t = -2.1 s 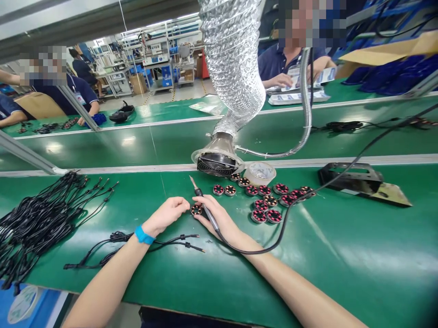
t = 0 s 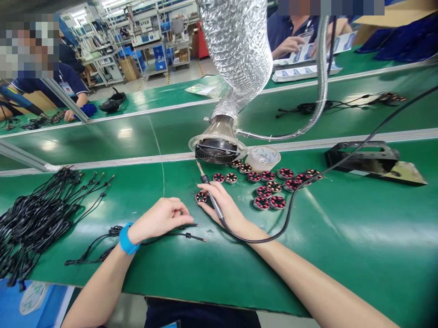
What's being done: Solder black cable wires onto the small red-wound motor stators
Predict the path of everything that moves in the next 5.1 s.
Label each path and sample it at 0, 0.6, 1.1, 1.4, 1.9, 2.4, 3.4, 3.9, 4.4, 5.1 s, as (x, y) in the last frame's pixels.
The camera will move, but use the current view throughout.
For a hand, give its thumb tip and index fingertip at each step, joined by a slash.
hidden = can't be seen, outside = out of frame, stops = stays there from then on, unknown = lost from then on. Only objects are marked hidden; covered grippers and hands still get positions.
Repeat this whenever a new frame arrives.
grey soldering iron: (214, 201) (212, 204) (211, 204) (213, 205) (210, 209) (212, 209) (216, 208) (216, 209) (214, 208) (232, 206)
left hand: (193, 216)/(189, 218) (188, 205)/(187, 205) (193, 208)/(193, 209) (195, 206)/(192, 208) (195, 213)/(191, 219) (196, 205)/(192, 213) (194, 202)/(191, 209) (195, 204)/(193, 210) (190, 199)/(188, 204) (189, 198)/(187, 203)
right hand: (202, 202)/(197, 186) (199, 206)/(194, 189) (199, 205)/(195, 190) (198, 207)/(195, 190) (197, 206)/(192, 195) (199, 203)/(194, 195) (199, 201)/(198, 192) (201, 202)/(199, 194) (202, 200)/(196, 190) (212, 198)/(205, 200)

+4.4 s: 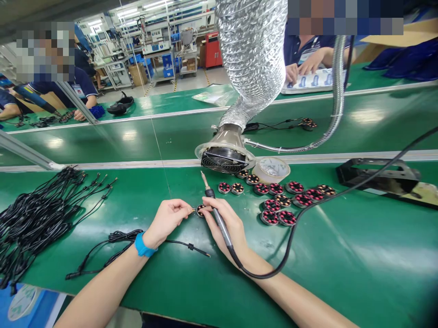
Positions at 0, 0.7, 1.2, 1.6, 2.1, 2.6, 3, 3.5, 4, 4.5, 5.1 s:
grey soldering iron: (220, 220) (239, 220) (242, 219) (240, 219) (241, 218) (220, 218) (209, 217) (208, 219) (248, 218) (240, 226) (244, 223)
right hand: (208, 210)/(202, 200) (218, 209)/(211, 211) (221, 208)/(213, 209) (218, 209)/(211, 210) (221, 208)/(212, 209) (204, 206)/(197, 200) (200, 209)/(190, 199) (199, 212)/(190, 202) (223, 208)/(216, 209) (217, 215)/(210, 219) (220, 212)/(214, 215)

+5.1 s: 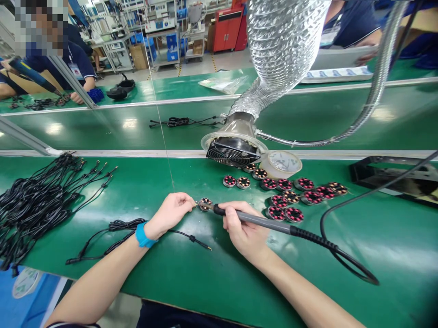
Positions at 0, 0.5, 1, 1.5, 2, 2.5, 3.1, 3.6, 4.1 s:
grey soldering iron: (252, 219) (252, 218) (222, 216) (252, 225) (249, 223) (249, 222) (254, 221) (254, 220) hidden
right hand: (226, 207)/(219, 208) (226, 206)/(219, 207) (209, 204)/(201, 195) (224, 211)/(219, 213) (222, 210)/(217, 213) (223, 209)/(217, 213) (227, 208)/(220, 211) (228, 208)/(221, 209) unknown

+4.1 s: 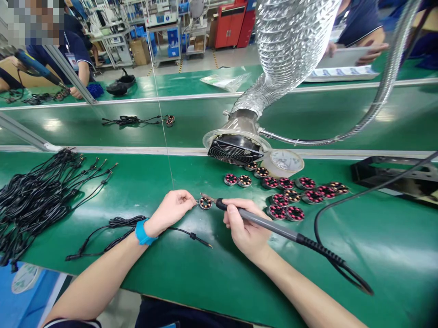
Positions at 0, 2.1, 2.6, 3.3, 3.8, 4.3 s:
grey soldering iron: hidden (251, 214) (234, 214) (250, 224) (258, 220) (258, 219)

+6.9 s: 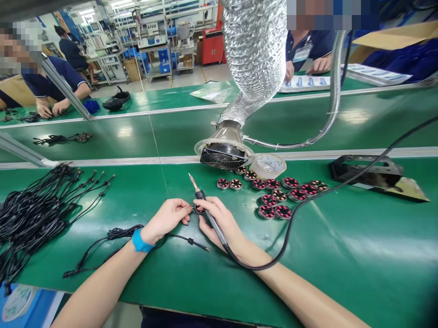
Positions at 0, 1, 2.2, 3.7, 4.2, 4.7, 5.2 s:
grey soldering iron: (212, 220) (239, 213) (249, 223) (213, 211) stops
right hand: (204, 216)/(192, 202) (221, 204)/(216, 201) (226, 212)/(219, 215) (202, 210)/(197, 194) stops

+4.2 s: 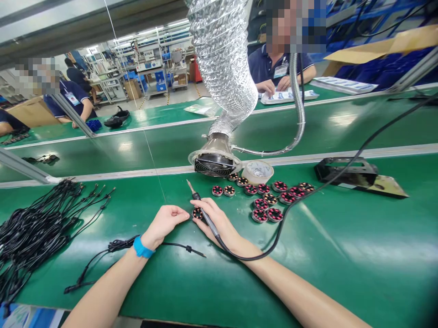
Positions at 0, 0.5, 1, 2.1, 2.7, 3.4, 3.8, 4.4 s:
grey soldering iron: (207, 219) (209, 219) (208, 219) (207, 220) (203, 220) (206, 208) (209, 209) (208, 220)
red-wound motor stator: (197, 214) (198, 214) (197, 213) (197, 216) (183, 203) (169, 191) (153, 188) (161, 185)
bundled black cable: (118, 245) (119, 245) (119, 244) (121, 246) (179, 245) (117, 246) (111, 247) (112, 242)
red-wound motor stator: (218, 190) (218, 190) (218, 190) (218, 190) (218, 190) (218, 190) (218, 190) (200, 210)
left hand: (195, 215)/(187, 219) (193, 215)/(187, 218) (194, 213)/(190, 219) (191, 211)/(191, 216) (200, 222)/(192, 224) (164, 190)/(167, 194) (154, 186)/(158, 191) (156, 184)/(159, 191)
right hand: (199, 218)/(191, 203) (198, 218)/(191, 202) (197, 218)/(191, 203) (196, 220)/(190, 204) (198, 219)/(188, 205) (205, 207)/(193, 197) (209, 207)/(195, 198) (203, 216)/(191, 207)

